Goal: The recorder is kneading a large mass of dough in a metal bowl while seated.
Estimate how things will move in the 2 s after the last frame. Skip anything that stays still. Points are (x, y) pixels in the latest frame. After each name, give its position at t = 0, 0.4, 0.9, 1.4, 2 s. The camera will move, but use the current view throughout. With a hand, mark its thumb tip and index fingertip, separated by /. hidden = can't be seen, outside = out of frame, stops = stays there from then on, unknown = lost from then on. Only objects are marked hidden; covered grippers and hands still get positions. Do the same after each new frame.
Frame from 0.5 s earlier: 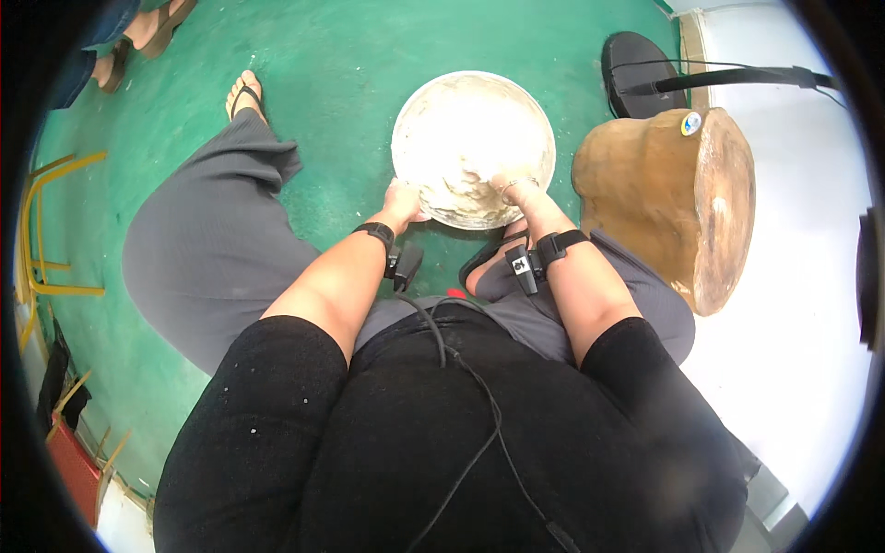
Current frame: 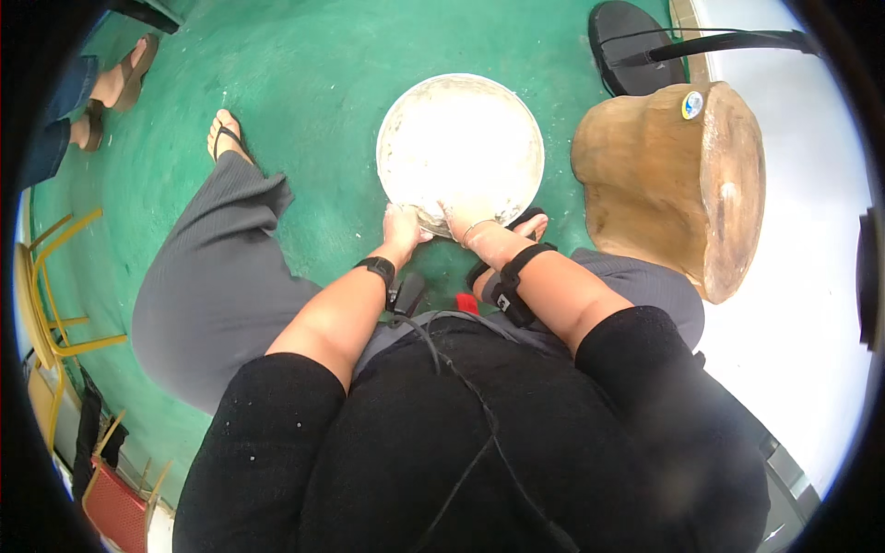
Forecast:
large round metal bowl: (460, 156) (464, 160) (461, 155) (460, 163) (450, 170)
large mass of white dough: (460, 149) (460, 155) (458, 149) (451, 154) (439, 166)
left hand: (411, 203)/(411, 204) (409, 208)/(408, 210) (392, 138)/(386, 125) (398, 183)/(390, 173) (371, 138)/(372, 135)
right hand: (442, 204)/(445, 198) (446, 186)/(447, 187) (451, 195)/(451, 179) (506, 187)/(503, 168) (490, 169)/(491, 166)

